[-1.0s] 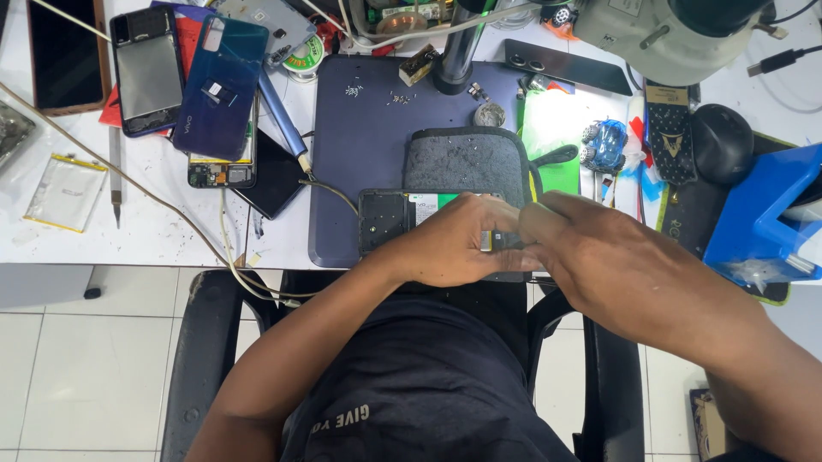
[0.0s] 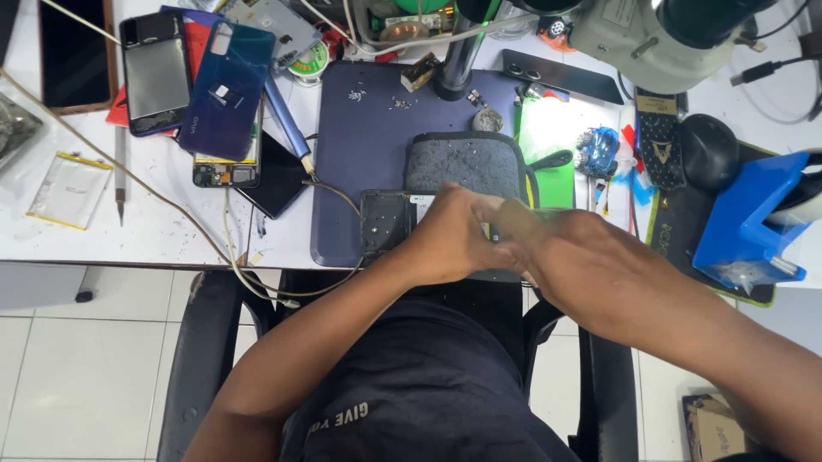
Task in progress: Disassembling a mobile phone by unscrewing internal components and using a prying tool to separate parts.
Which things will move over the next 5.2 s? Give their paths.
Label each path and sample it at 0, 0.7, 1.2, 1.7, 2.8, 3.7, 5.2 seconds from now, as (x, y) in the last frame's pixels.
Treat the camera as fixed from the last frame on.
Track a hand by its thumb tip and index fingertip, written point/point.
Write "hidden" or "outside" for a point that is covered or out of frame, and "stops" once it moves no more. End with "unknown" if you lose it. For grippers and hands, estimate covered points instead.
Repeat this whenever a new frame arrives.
opened black smartphone: (434, 225) (429, 223) (429, 223) (429, 223) (443, 181) (447, 142) (430, 182)
white screwdriver with red cap: hidden (538, 241) (643, 167) (653, 168) stops
long metal tweezers-like prying tool: hidden hidden (589, 216) (589, 216) (589, 216) (598, 210) (620, 254)
left hand: (526, 252)/(524, 251) (508, 252)/(491, 252) (395, 103)/(376, 100) (358, 87)/(354, 93) (437, 203)/(436, 154) (460, 165)/(441, 125) (456, 194)/(449, 159)
right hand: (521, 262)/(514, 251) (567, 246)/(554, 247) (651, 183)/(657, 182) (539, 196)/(542, 187) (480, 193)/(483, 175) (610, 231)/(606, 212) (530, 250)/(526, 233)

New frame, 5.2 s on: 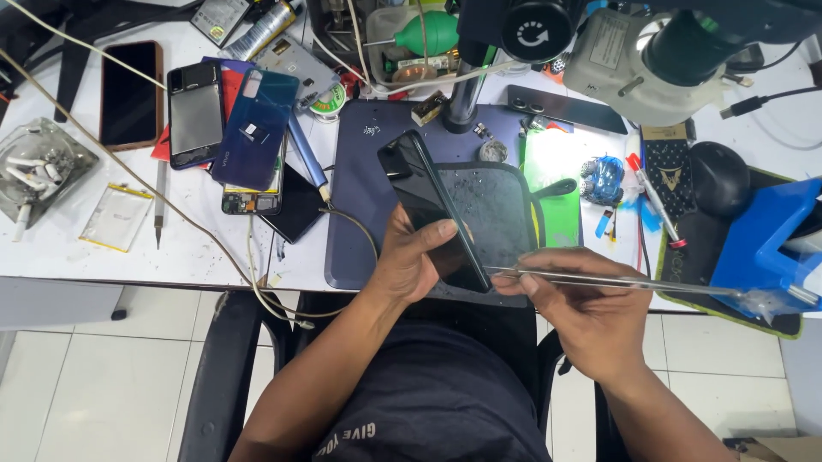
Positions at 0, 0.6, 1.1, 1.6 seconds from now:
long metal tweezers-like prying tool: (610, 281) (623, 279) (621, 295) (609, 303)
left hand: (456, 223)/(450, 191) (458, 225)/(446, 205) (461, 221)/(454, 206) (469, 225)/(460, 204)
right hand: (523, 276)/(519, 260) (527, 278)/(524, 272) (517, 293)/(515, 284) (514, 299)/(504, 291)

